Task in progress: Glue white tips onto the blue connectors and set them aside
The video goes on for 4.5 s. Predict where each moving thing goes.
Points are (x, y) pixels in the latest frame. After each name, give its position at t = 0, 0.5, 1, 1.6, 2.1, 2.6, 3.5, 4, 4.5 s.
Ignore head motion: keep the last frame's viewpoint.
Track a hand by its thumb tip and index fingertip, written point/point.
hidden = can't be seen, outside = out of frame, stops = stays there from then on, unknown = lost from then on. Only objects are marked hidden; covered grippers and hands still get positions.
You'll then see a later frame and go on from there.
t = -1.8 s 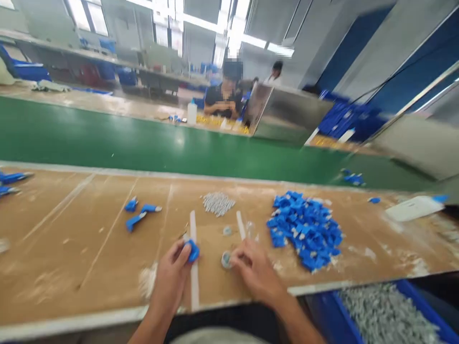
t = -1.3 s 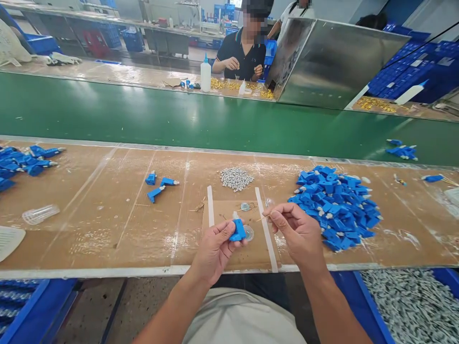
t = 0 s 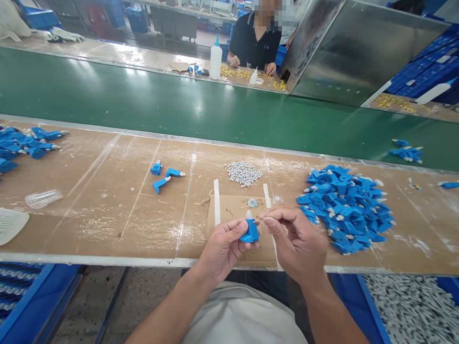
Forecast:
blue plastic connector: (250, 230) (241, 231) (221, 231) (213, 234) hidden hidden (255, 217) (244, 206) (254, 210)
thin wooden glue stick: (260, 221) (275, 220) (251, 232) stops
small white tip: hidden hidden hidden hidden hidden (269, 169) (264, 185) (256, 184) (260, 187)
left hand: (249, 222)/(257, 227) (240, 225)/(249, 223) (218, 224)/(225, 221) (211, 225)/(218, 221) unknown
right hand: (268, 221)/(267, 222) (287, 218)/(285, 220) (270, 213)/(268, 216) (219, 168)/(220, 165) (216, 165)/(214, 167) (274, 169)/(265, 171) (267, 185)/(262, 189) (257, 185)/(253, 191) (264, 192)/(258, 182)

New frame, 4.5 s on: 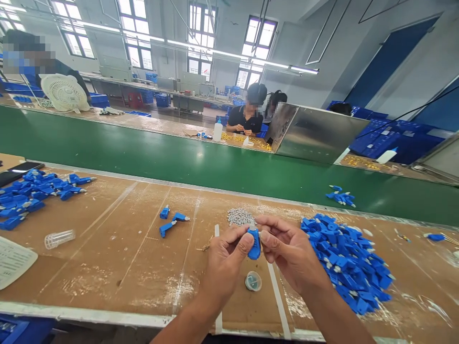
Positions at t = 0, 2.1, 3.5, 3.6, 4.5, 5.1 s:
blue plastic connector: (253, 244) (165, 217) stops
blue plastic connector: hidden (306, 199) (228, 253) (229, 253) (228, 255) (246, 268)
thin wooden glue stick: (255, 282) (255, 282) (263, 277) (263, 277) (260, 277) (280, 261)
left hand: (253, 236)/(263, 233) (245, 229)/(243, 226) (230, 248)/(230, 243) (231, 249)/(231, 243) (229, 251)/(228, 245) (246, 261)/(253, 261)
right hand: (261, 234)/(257, 226) (308, 199)/(301, 194) (267, 276)/(266, 277) (265, 276)/(265, 281) (259, 276)/(254, 279) (286, 259)/(285, 265)

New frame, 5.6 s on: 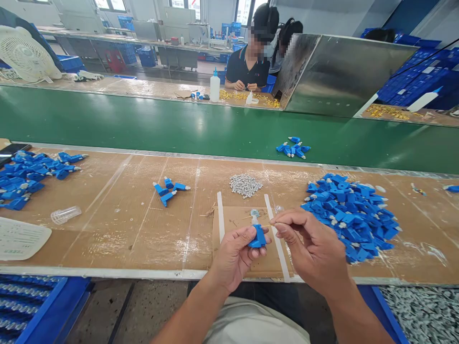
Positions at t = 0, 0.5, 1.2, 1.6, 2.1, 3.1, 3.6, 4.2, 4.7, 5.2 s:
blue plastic connector: (257, 236) (256, 236) (255, 237) (235, 231) (224, 231) (223, 227) (237, 218) (238, 231) (237, 231) (243, 235)
thin wooden glue stick: (269, 225) (266, 226) (263, 227) (263, 238) (254, 240) (254, 240) hidden hidden hidden hidden
small white tip: hidden hidden hidden hidden hidden (230, 185) (246, 205) (243, 218) (242, 221) hidden
left hand: (256, 228)/(268, 229) (254, 226)/(268, 231) (253, 228)/(264, 231) (234, 225)/(243, 224) (222, 223)/(229, 221) (219, 218)/(222, 219) (234, 209)/(239, 214) (238, 219)/(237, 226) (239, 221)/(237, 226) (244, 221)/(241, 237)
right hand: (279, 226)/(276, 228) (275, 226)/(273, 229) (273, 228)/(269, 231) (271, 234)/(268, 238) (248, 191)/(247, 194) (229, 186)/(229, 192) (247, 203)/(246, 209) (253, 221)/(246, 224) (253, 225)/(244, 230) (252, 231)/(241, 221)

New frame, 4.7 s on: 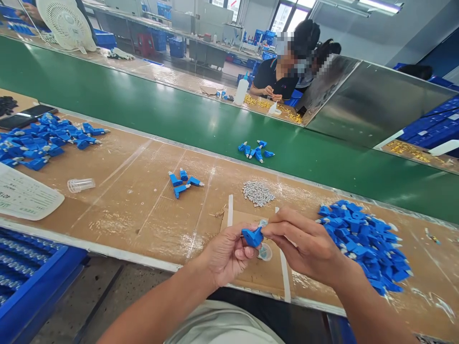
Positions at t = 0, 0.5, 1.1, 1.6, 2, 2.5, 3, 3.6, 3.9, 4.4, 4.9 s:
blue plastic connector: (252, 237) (261, 243) (165, 181) stops
bunch of blue connectors: (255, 151) (255, 151) (255, 151) (255, 151) (255, 151) (234, 122) (235, 137) (366, 170) (373, 199) hidden hidden
left hand: (256, 227)/(254, 232) (269, 229)/(260, 244) (175, 176)/(171, 184) (164, 149)/(162, 148) (219, 158)/(213, 136) (225, 152)/(220, 137) (230, 149)/(227, 150) (359, 176)/(352, 176) (356, 192)/(354, 187) (353, 188)/(342, 194) (364, 203)/(343, 202)
right hand: (272, 235)/(263, 237) (274, 240)/(260, 228) (292, 253)/(273, 240) unknown

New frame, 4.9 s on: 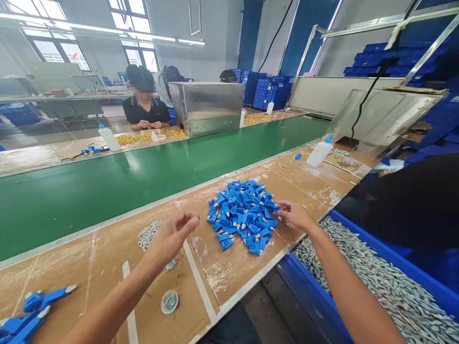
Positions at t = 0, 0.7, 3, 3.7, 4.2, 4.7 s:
blue plastic connector: (276, 207) (297, 219) hidden (117, 322) (147, 329) (151, 330)
thin wooden glue stick: hidden hidden hidden (184, 295) (181, 297) (167, 304)
left hand: (200, 219)/(201, 219) (244, 322)/(247, 306) unknown
right hand: (273, 205)/(273, 203) (292, 218)/(300, 218) (187, 282)/(192, 296) (186, 290)/(186, 296) (178, 299)/(178, 304) (164, 310)/(157, 319)

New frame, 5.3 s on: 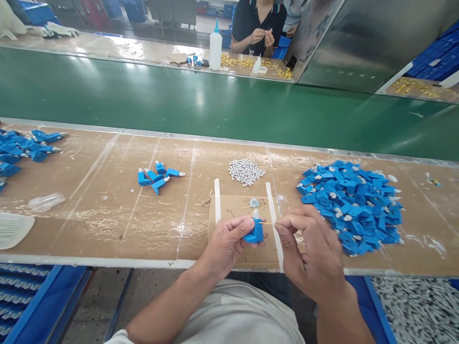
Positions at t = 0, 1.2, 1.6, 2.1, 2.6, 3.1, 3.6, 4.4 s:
blue plastic connector: (254, 230) (214, 222) (213, 223) (213, 229) (236, 221) (260, 213) (257, 223) (255, 226)
thin wooden glue stick: (269, 224) (255, 232) (255, 232) (255, 232) hidden hidden hidden hidden
small white tip: hidden hidden hidden hidden (269, 216) (285, 211) (277, 216) (264, 218)
left hand: (256, 219)/(266, 224) (212, 217)/(219, 213) (211, 216)/(219, 213) (207, 219)/(218, 218) (226, 215)/(244, 207) (260, 203)/(269, 197) (257, 208)/(264, 217) (255, 215)/(259, 220)
right hand: (280, 230)/(279, 233) (265, 185)/(263, 187) (241, 183)/(241, 188) (240, 185)/(242, 193) (270, 216)/(266, 210) (293, 210)/(284, 212) (286, 218)/(279, 220) (282, 225)/(264, 227)

